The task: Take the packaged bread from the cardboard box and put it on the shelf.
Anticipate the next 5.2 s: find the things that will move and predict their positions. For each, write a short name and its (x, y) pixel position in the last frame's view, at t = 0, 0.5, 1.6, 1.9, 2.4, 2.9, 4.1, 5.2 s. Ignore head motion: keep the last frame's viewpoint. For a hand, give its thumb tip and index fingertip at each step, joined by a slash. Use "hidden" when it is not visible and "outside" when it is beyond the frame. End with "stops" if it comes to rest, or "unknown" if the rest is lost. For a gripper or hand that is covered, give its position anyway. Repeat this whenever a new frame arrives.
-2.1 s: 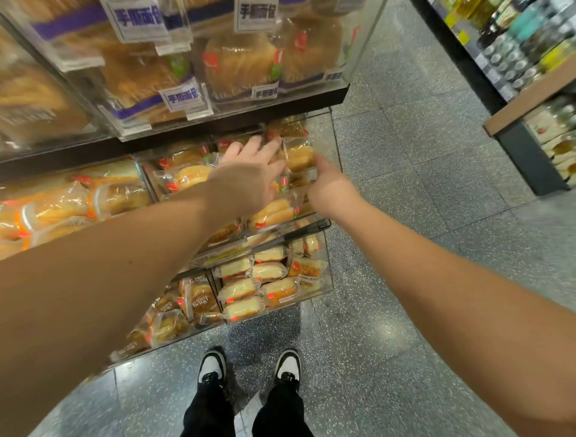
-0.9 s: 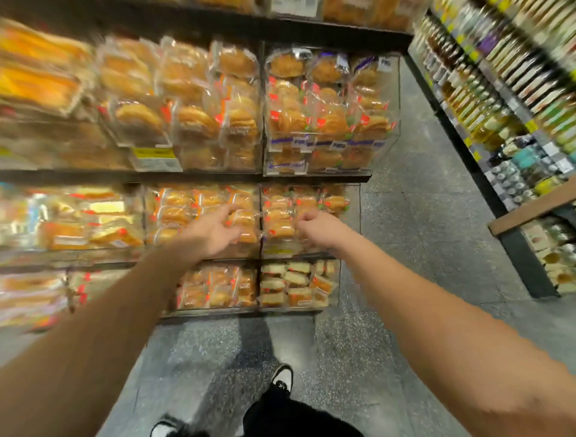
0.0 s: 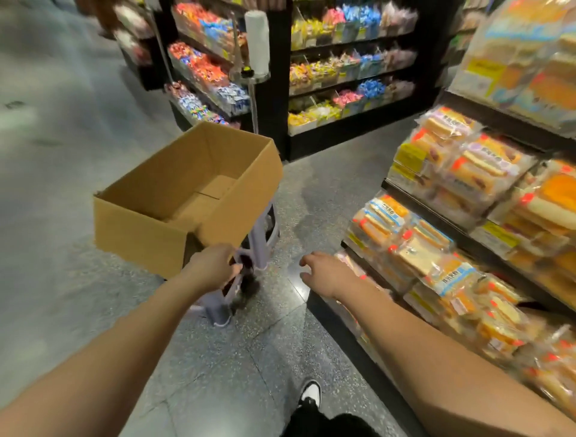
packaged bread with purple stripe: hidden hidden (237, 171) (243, 175) (223, 169) (215, 151) (306, 225) outside
packaged bread with purple stripe: hidden hidden (236, 208) (239, 212) (217, 199) (187, 159) (284, 210) outside
left hand: (239, 264)/(235, 251) (194, 190)/(190, 183) (236, 206)/(231, 209) (239, 211)/(236, 213) (217, 199)/(214, 202) (186, 159)/(190, 163) (273, 215)/(291, 219) outside
right hand: (301, 272)/(302, 262) (240, 195)/(240, 193) (228, 175)/(250, 170) (233, 183)/(251, 177) (226, 172)/(229, 176) (224, 155)/(221, 158) (307, 236)/(311, 238) outside

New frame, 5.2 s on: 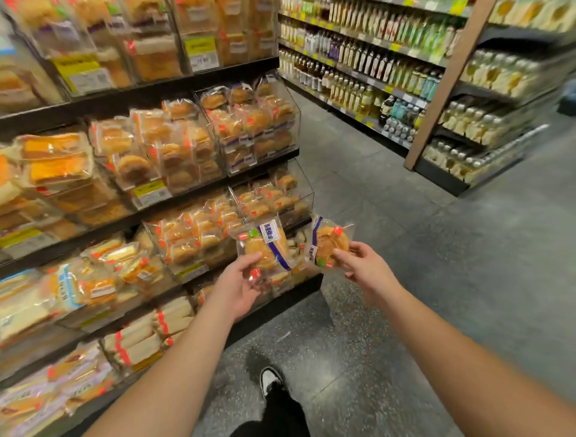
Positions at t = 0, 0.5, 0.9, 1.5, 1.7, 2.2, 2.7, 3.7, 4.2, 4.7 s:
packaged bread with purple stripe: (328, 243) (317, 192) (308, 180) (296, 182) (292, 185) (291, 188) (292, 187) (293, 182) stops
packaged bread with purple stripe: (265, 250) (277, 203) (280, 203) (288, 200) (287, 200) (286, 202) (288, 195) (297, 185) (301, 187) (299, 191)
left hand: (263, 255)/(268, 250) (279, 203)/(273, 200) (281, 202)/(272, 198) (290, 203)/(283, 198) (289, 204)/(284, 198) (287, 206)/(280, 201) (289, 198)/(278, 194) (295, 190)/(289, 181) (300, 192)/(296, 186) (297, 189)/(290, 192)
right hand: (332, 250)/(338, 247) (316, 191)/(323, 190) (306, 177)/(314, 174) (298, 172)/(299, 175) (296, 177)/(295, 178) (299, 179)/(288, 180) (297, 184)/(291, 177) (302, 189)/(296, 179) (304, 188)/(300, 182) (311, 190)/(306, 187)

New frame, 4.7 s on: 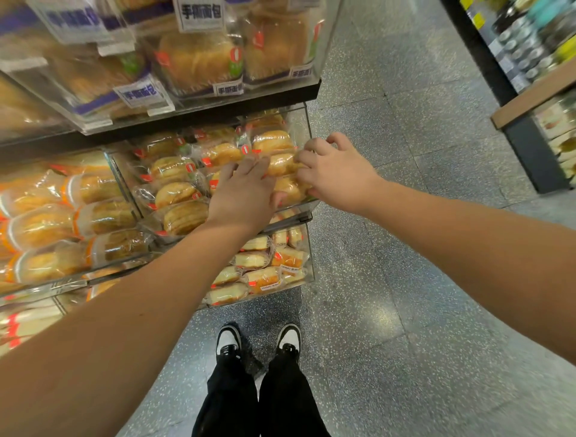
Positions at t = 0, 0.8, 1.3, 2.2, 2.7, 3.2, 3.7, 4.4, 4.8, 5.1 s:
left hand: (283, 189)/(271, 181) (249, 211)/(235, 188) outside unknown
right hand: (317, 191)/(310, 178) (319, 202)/(300, 172) outside unknown

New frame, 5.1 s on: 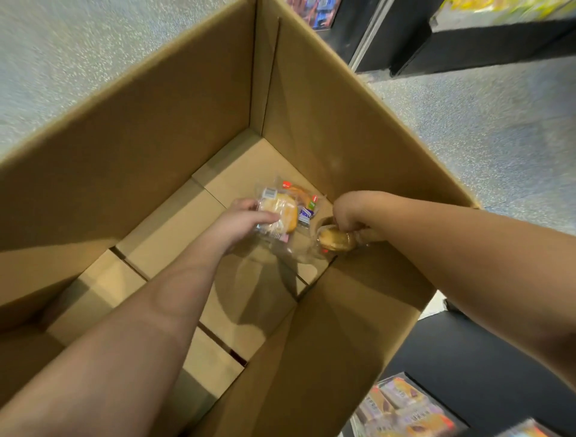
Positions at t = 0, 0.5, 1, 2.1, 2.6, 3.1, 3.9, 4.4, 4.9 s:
packaged bread with purple stripe: (335, 239) (324, 238) (314, 243) hidden hidden hidden hidden outside outside
packaged bread with purple stripe: (277, 214) (291, 205) (243, 239) hidden hidden hidden outside outside outside
packaged bread with purple stripe: (301, 200) (287, 224) (265, 245) hidden hidden hidden hidden hidden hidden
left hand: (285, 220)/(273, 212) (293, 207)/(289, 202) (240, 243)/(245, 239) unknown
right hand: (346, 224)/(352, 227) (337, 253)/(327, 213) (323, 251)/(329, 233) unknown

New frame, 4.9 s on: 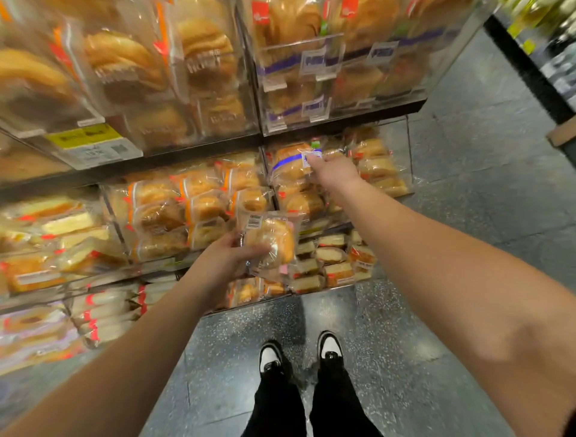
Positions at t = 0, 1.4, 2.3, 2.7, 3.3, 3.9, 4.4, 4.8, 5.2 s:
packaged bread with purple stripe: (270, 241) (269, 229) (338, 210) (327, 196) (320, 190) (367, 179) (408, 164) (425, 152) (394, 140)
packaged bread with purple stripe: hidden (310, 215) (362, 167) (342, 146) (331, 143) (338, 142) stops
left hand: (271, 249)/(265, 235) (271, 249)/(271, 227) (329, 225)/(316, 199) (318, 209)/(298, 185) (308, 202)/(293, 182) (349, 208)/(333, 172) (375, 173)/(367, 172) (349, 181)/(342, 155) (341, 176)/(325, 153)
right hand: (307, 151)/(316, 163) (322, 174)/(320, 170) (366, 170)/(364, 178) (342, 143)/(337, 148) (341, 137)/(339, 134) (357, 197)/(359, 188) (399, 178)/(382, 180) (412, 161)/(405, 165) (377, 150)/(372, 155)

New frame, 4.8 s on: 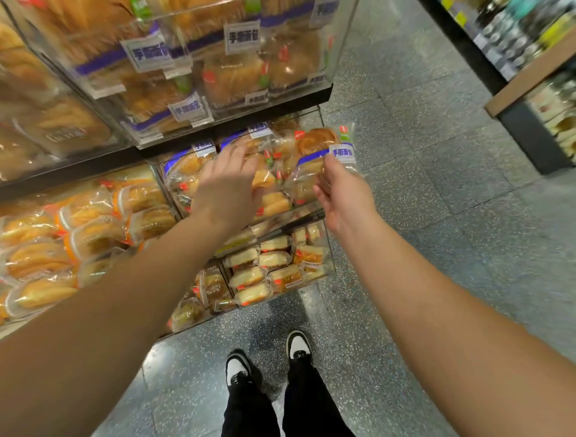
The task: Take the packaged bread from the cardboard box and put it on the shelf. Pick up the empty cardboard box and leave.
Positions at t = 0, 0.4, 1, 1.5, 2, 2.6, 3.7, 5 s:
packaged bread with purple stripe: (322, 151) (292, 138) (287, 137) (290, 136) (288, 130) (294, 131) (129, 405) hidden
left hand: (261, 187)/(251, 157) (252, 182)/(234, 156) (254, 176)/(234, 155) (273, 180)/(265, 159) (280, 156)/(261, 153) (294, 159)/(267, 144) outside unknown
right hand: (323, 159)/(319, 162) (290, 147)/(286, 154) (282, 149)/(280, 156) (294, 129)/(284, 141) (295, 127)/(291, 135) (307, 147)/(304, 134) outside unknown

